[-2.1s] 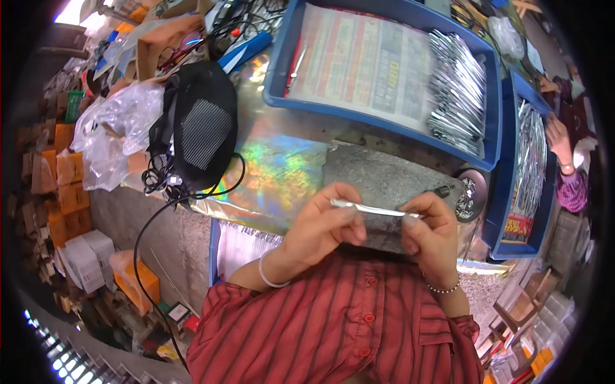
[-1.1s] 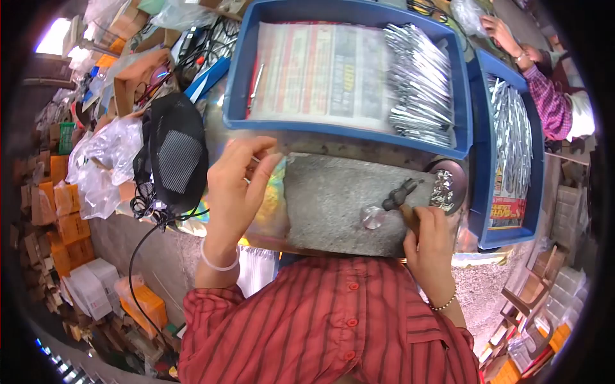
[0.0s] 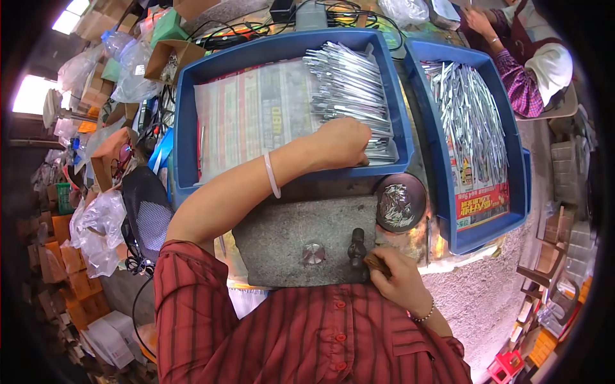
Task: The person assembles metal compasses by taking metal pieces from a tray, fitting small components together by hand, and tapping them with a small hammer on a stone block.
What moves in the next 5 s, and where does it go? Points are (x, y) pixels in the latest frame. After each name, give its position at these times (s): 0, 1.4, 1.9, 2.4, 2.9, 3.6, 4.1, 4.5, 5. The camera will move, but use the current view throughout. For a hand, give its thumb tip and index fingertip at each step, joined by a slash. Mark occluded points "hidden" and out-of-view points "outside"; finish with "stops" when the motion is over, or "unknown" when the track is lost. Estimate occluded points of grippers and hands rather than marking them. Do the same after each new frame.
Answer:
slim silver metal compass piece: hidden (252, 259) (262, 253) (253, 255) (259, 255) (282, 261) (278, 265) (282, 264) (263, 252)
small hammer with wooden handle: (368, 258) (472, 374) (413, 208) (424, 204) (417, 223) (326, 277) (330, 273) (336, 264) (346, 254)
left hand: (362, 163)/(357, 151) (268, 258)/(266, 251) (278, 246)/(279, 239) (275, 247)/(277, 240) (279, 263)/(287, 258) (287, 267)/(300, 263) (294, 275)/(299, 270) (294, 271)/(301, 267) (286, 259)/(287, 254)
right hand: (375, 269)/(374, 255) (447, 332)/(458, 324) (411, 217)/(418, 213) (414, 209)/(419, 214) (397, 226)/(400, 215) (320, 286)/(321, 275) (318, 283)/(322, 272) (331, 267)/(325, 260) (348, 265)/(350, 239)

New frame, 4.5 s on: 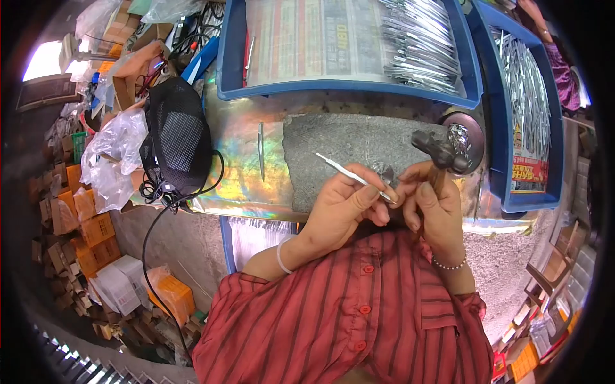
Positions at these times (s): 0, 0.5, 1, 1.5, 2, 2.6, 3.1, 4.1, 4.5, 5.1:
slim silver metal compass piece: (354, 177) (330, 161) (347, 164) (319, 163) (345, 166) (348, 169) (350, 171) (387, 201) (391, 195) (384, 191)
small hammer with wooden handle: (438, 171) (431, 171) (437, 174) (383, 160) (432, 172) (429, 171) (428, 172) (432, 180) (419, 206) (461, 226)
left hand: (369, 186)/(376, 184) (358, 171)/(358, 168) (372, 174)/(373, 170) (350, 174)/(350, 169) (366, 176)/(370, 175) unknown
right hand: (415, 184)/(405, 178) (422, 192)/(424, 164) (423, 196)/(422, 170) (379, 190)/(388, 156) (413, 190)/(419, 173) (414, 191)/(418, 174) (414, 190)/(418, 174) (411, 197)/(413, 180) (384, 227)/(396, 205) (451, 259)/(466, 216)

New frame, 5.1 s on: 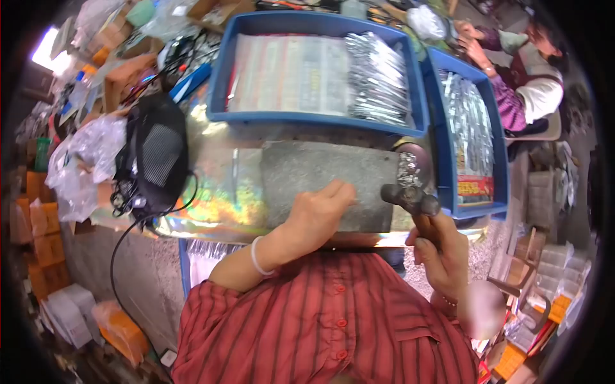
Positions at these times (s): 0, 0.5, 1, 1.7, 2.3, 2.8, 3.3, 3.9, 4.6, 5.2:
slim silver metal compass piece: (352, 201) (354, 201) (356, 202) (291, 170) (322, 172) (365, 201) (357, 213) (363, 213) (365, 215) (376, 223)
small hammer with wooden handle: (420, 217) (407, 231) (536, 298) (372, 176) stops
small thin metal hand tool: (429, 209) (429, 209) (429, 209) (429, 209) (429, 202) (418, 227) (371, 206) (373, 207) (373, 179) (393, 189)
left hand: (338, 202)/(349, 198) (340, 200)/(347, 197) (341, 201)/(346, 198) (311, 181)/(318, 176) (342, 183)/(343, 174) (361, 214)/(369, 201) (354, 222)/(357, 213) (360, 225)/(358, 217) (376, 194)/(372, 198) (392, 210)/(384, 212)
right hand: (418, 240)/(423, 205) (413, 251)/(419, 221) (473, 261)/(477, 248) (392, 211)/(396, 188) (429, 208)/(433, 198) (419, 223)/(420, 215) (366, 213)/(369, 206) (365, 214)/(371, 206) (374, 173)/(381, 185) (395, 186)/(396, 195)

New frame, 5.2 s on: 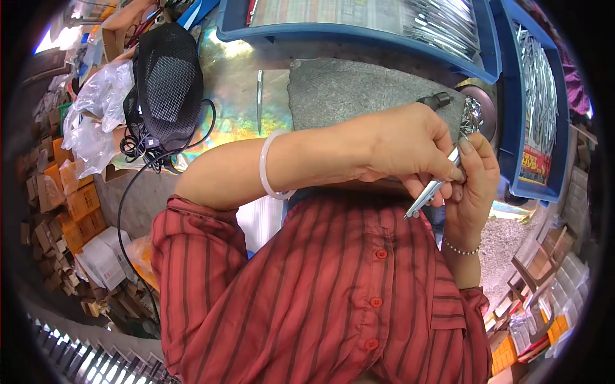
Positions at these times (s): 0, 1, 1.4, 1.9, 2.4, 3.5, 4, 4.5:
slim silver metal compass piece: (433, 184) (433, 183) (433, 181) (436, 180) (448, 185) (421, 114) (412, 158) (385, 168)
small thin metal hand tool: (463, 143) (467, 152) (466, 151) (467, 150) (483, 159) (496, 163) (484, 170) (484, 170)
left hand: (459, 174)/(447, 172) (463, 180)/(449, 178) (463, 180)/(449, 177) (464, 177)/(450, 176) (471, 183)/(456, 178) (428, 112)/(422, 97) (405, 156)/(397, 153) (382, 177)/(384, 161)
right hand: (465, 139)/(464, 152) (473, 148)/(471, 156) (471, 147)/(470, 155) (472, 146)/(471, 153) (489, 159)/(483, 162) (494, 167)/(499, 168) (450, 182)/(450, 156) (397, 140)/(393, 139)

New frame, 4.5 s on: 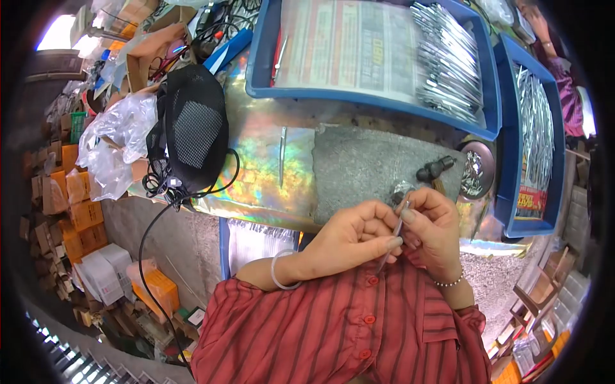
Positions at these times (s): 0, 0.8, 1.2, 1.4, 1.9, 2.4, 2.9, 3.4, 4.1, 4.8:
slim silver metal compass piece: (395, 233) (407, 211) (407, 216) (409, 217) (413, 223) (406, 228) (396, 222) (266, 172) (279, 157) (262, 161)
left hand: (392, 240)/(395, 226) (405, 218)/(404, 210) (408, 220)/(405, 212) (408, 224)/(405, 215) (413, 228)/(408, 220) (408, 233)/(402, 219) (399, 227)/(400, 217) (258, 184)/(260, 171) (286, 140)/(271, 134) outside
right hand: (406, 211)/(403, 208) (412, 186)/(410, 186) (414, 190)/(412, 190) (414, 194)/(412, 190) (417, 196)/(412, 192) (415, 196)/(405, 194) (408, 188)/(400, 190) (409, 196)/(402, 183) unknown

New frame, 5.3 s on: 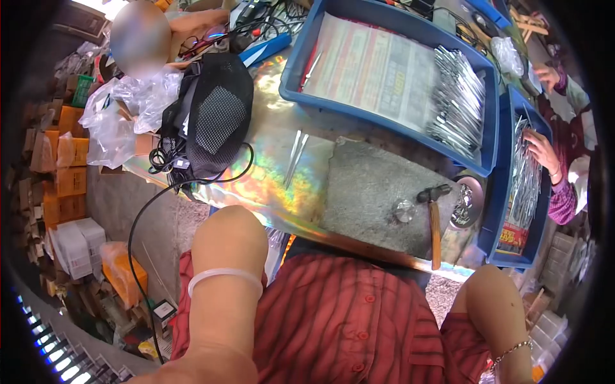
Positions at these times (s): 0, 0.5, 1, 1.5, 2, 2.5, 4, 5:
slim silver metal compass piece: hidden hidden hidden hidden hidden (498, 137) (414, 238) (387, 211)
small hammer with wooden handle: (434, 211) (434, 211) (430, 211) (431, 209) (438, 204) (476, 230) (451, 210) (473, 207)

